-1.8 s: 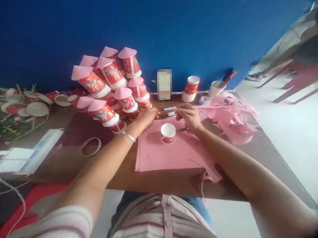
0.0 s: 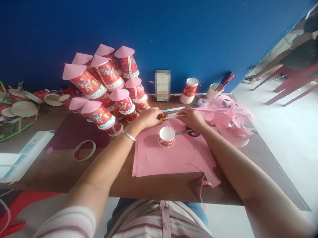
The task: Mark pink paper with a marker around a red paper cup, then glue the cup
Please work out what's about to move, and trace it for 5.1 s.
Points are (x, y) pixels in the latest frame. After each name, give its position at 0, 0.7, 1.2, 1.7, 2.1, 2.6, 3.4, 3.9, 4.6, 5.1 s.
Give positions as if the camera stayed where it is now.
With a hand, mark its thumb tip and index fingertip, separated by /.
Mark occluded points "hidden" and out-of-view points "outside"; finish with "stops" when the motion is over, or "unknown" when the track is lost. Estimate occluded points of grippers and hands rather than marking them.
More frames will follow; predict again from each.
short red paper cup: (166, 137) (166, 137) (166, 137) (166, 137) (166, 137) (167, 137) (158, 123) (155, 127) (153, 129) (153, 129)
white marker with green end: (175, 109) (178, 105) (176, 114) (192, 106) (182, 113) (173, 104) (168, 116) (160, 121) (168, 146) (165, 149)
blue-green marker cap: (166, 111) (167, 108) (164, 116) (159, 119) (158, 122) (158, 120) hidden hidden hidden hidden
left hand: (162, 121)/(161, 119) (163, 109)/(164, 107) (163, 118)/(162, 116) (157, 119)/(158, 118) (155, 122)/(158, 120) (158, 145)/(159, 121) (154, 124)/(160, 119) (153, 124)/(160, 121) (153, 126)/(158, 124) (153, 126)/(157, 124)
right hand: (177, 117)/(178, 117) (174, 112)/(177, 113) (178, 109)/(175, 114) (194, 99)/(192, 107) (181, 109)/(180, 110) (179, 111)/(170, 112) (165, 131)/(167, 117) (163, 132)/(163, 121) (165, 144)/(165, 147) (165, 145)/(161, 147)

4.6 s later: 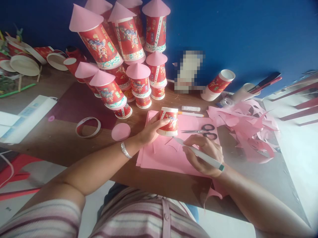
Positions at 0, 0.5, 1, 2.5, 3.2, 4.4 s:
white marker with green end: (200, 154) (195, 156) (202, 150) (194, 156) (193, 154) (193, 158)
right hand: (183, 144)/(183, 148) (181, 143)/(179, 146) (186, 141)/(179, 143) (178, 142)/(181, 147) (179, 140)/(181, 145) (177, 143)/(178, 147)

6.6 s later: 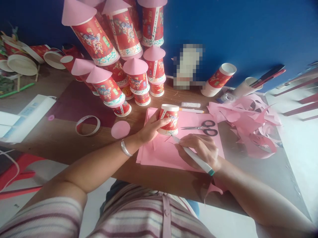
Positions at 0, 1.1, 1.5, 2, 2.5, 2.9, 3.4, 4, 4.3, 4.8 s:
left hand: (172, 117)/(174, 115) (172, 117)/(174, 114) (172, 117)/(173, 115) (172, 117)/(174, 115) (172, 118)/(173, 115) (172, 118)/(173, 115) (171, 116)/(172, 113) (168, 113)/(172, 113) stops
right hand: (177, 142)/(180, 148) (178, 139)/(180, 145) (178, 139)/(179, 144) (177, 139)/(178, 145) (177, 140)/(179, 145) (178, 139)/(179, 145) (177, 141)/(179, 145) (178, 145)/(175, 146) (177, 144)/(175, 143) (177, 142)/(177, 143)

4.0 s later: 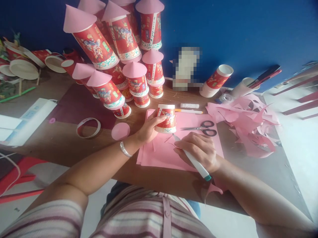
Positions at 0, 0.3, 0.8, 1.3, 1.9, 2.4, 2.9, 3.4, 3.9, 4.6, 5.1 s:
white marker with green end: (194, 161) (189, 158) stops

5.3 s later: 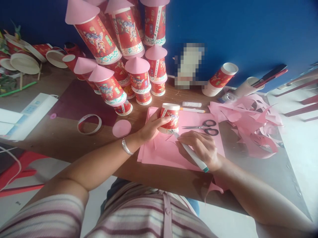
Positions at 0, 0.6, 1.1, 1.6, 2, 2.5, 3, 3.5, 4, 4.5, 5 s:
white marker with green end: (192, 155) (191, 154) (193, 153) (193, 152) (194, 155) (193, 153) (192, 152) (195, 148) (194, 154) stops
left hand: (172, 117)/(173, 115) (172, 117)/(173, 115) (172, 116)/(173, 114) (168, 111)/(173, 113) (172, 114)/(174, 113) (171, 115)/(175, 113) stops

